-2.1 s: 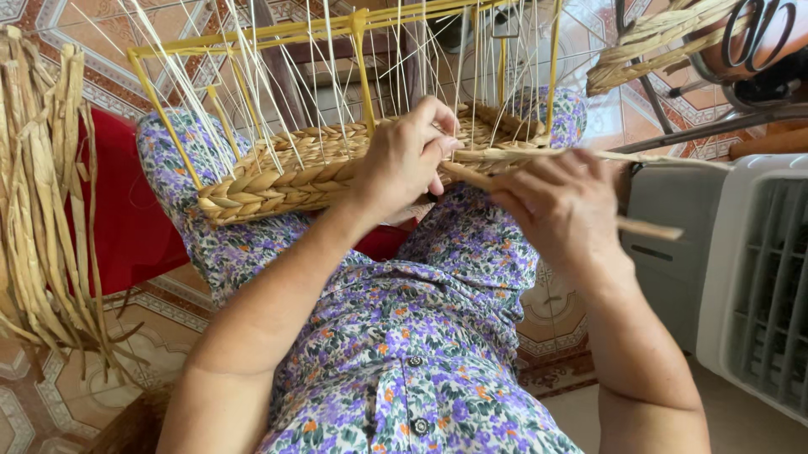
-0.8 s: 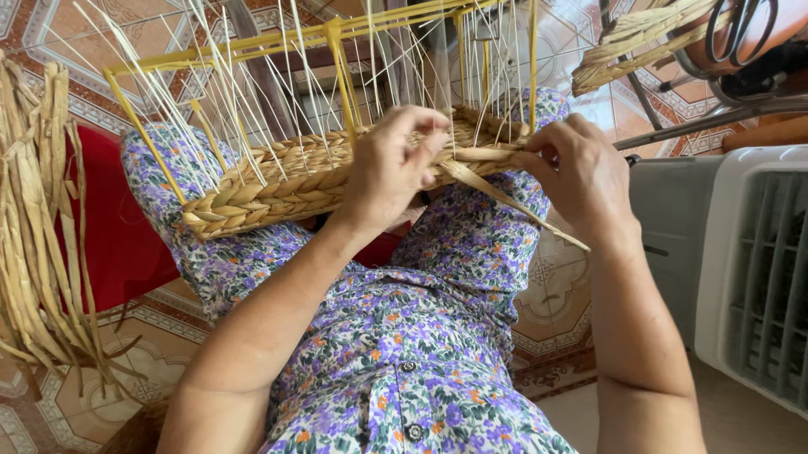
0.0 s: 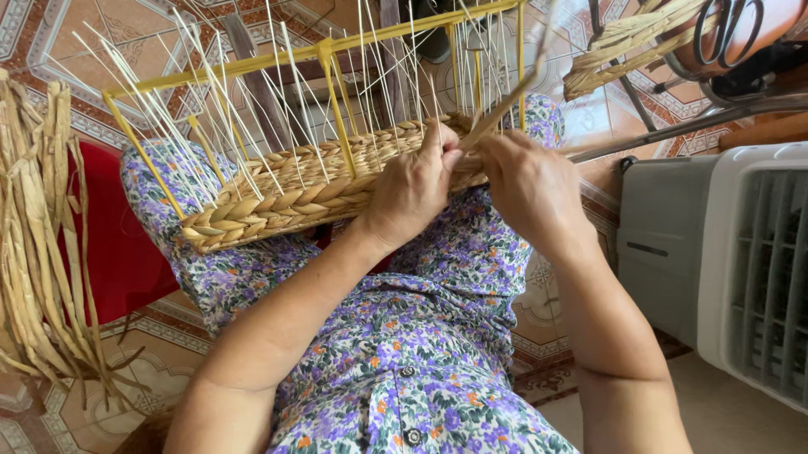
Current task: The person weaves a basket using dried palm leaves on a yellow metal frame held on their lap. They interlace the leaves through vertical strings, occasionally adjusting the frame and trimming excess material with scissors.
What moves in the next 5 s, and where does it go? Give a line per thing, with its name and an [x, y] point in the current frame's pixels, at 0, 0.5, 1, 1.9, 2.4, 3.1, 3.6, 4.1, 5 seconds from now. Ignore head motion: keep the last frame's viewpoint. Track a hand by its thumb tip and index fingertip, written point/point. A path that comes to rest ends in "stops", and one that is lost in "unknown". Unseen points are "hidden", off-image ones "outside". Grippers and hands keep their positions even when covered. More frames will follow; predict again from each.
woven basket on yellow metal frame: [341, 141] [337, 137] [330, 136] [320, 135] [314, 134] stops
left hand: [458, 148]/[453, 146] [463, 137]/[463, 144] [423, 142]/[429, 124] [163, 181]/[149, 163] [458, 137]/[450, 120] [440, 143]/[440, 145] [457, 155]/[462, 151] [449, 135]/[437, 134] [464, 148]/[463, 146]
right hand: [482, 150]/[479, 142] [496, 165]/[498, 148] [524, 149]/[529, 135] [518, 166]/[520, 150] [505, 210]/[503, 192] [467, 148]/[470, 135] [487, 160]/[505, 138] [516, 164]/[530, 153] [494, 139]/[494, 139]

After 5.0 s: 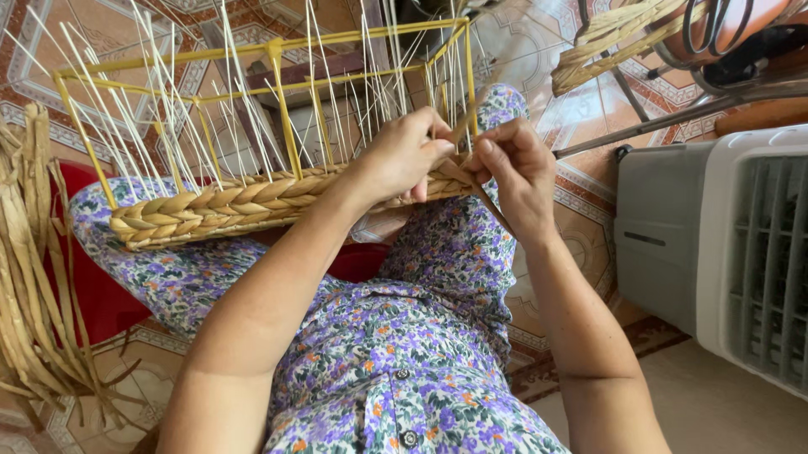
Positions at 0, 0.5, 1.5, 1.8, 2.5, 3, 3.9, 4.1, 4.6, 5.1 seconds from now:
long dried palm leaf strand: hidden hidden hidden hidden hidden hidden hidden hidden [5, 245] outside
left hand: [449, 150]/[447, 148] [461, 131]/[462, 136] [467, 144]/[456, 151] [468, 140]/[456, 137] [461, 148]/[456, 151] [472, 142]/[468, 149] [112, 184]/[114, 165] outside [27, 247]/[13, 250] outside
right hand: [476, 140]/[477, 140] [502, 163]/[512, 158] [483, 57]/[478, 36] [468, 29]/outside [479, 143]/[470, 119] [484, 135]/[477, 109] [565, 154]/[580, 134] [559, 164]/[567, 155] [550, 152]/[550, 148] [543, 136]/[539, 129]

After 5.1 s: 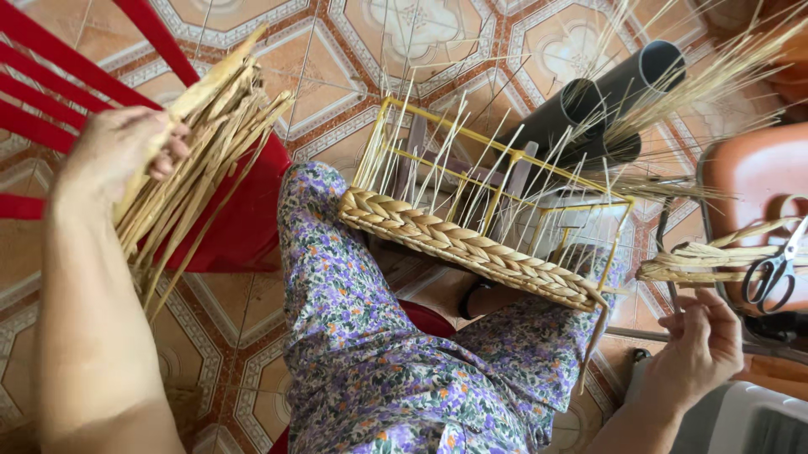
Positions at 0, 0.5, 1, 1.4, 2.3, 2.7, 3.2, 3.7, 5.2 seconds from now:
woven basket on yellow metal frame: [486, 212] [486, 212] [486, 212] [486, 212] [473, 195] [461, 199] [445, 194] [446, 194] [559, 193]
long dried palm leaf strand: [158, 136] [641, 289] [780, 437] outside [722, 419] [709, 396] [692, 381] [679, 371] outside
left hand: [165, 123]/[183, 133] [493, 281]/[499, 279] [564, 322]/[566, 309] [572, 309]/[575, 298] [575, 276]/[583, 268] [617, 280]/[612, 279] [595, 269]/[586, 283] [598, 269]/[591, 281] [607, 249]/[563, 260]
right hand: [695, 302]/[696, 295] [695, 303]/[678, 277] outside outside [713, 349]/[718, 346] [625, 299]/[628, 291] [607, 287]/[606, 279] [627, 307]/[632, 300] [698, 306]/[684, 266]

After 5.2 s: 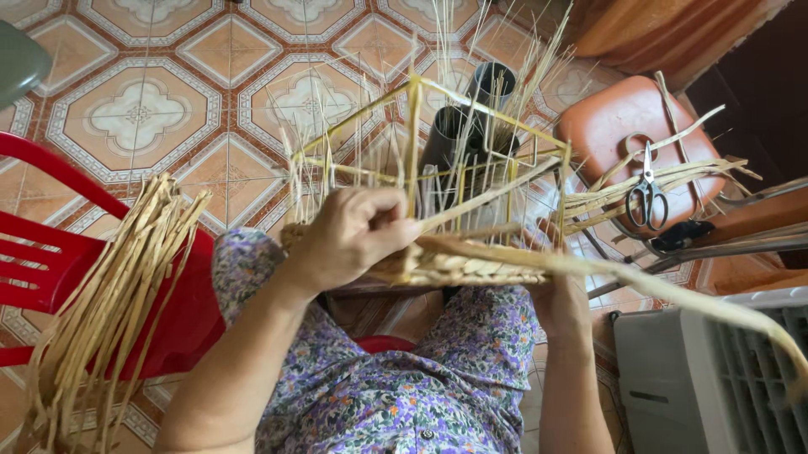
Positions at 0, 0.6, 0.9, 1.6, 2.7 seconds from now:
woven basket on yellow metal frame: [423, 202] [409, 257] [401, 253] [404, 264] [399, 264]
long dried palm leaf strand: [644, 284] [463, 403] [449, 400] [452, 442] [470, 436]
left hand: [415, 224]/[394, 244] [307, 304]/[302, 293] [312, 307]/[303, 277] [306, 310]/[312, 303] [328, 302]/[333, 295]
right hand: [553, 251]/[539, 225] [482, 304]/[490, 272] [479, 301]/[502, 281] [328, 310]/[331, 300] [332, 361]/[335, 328]

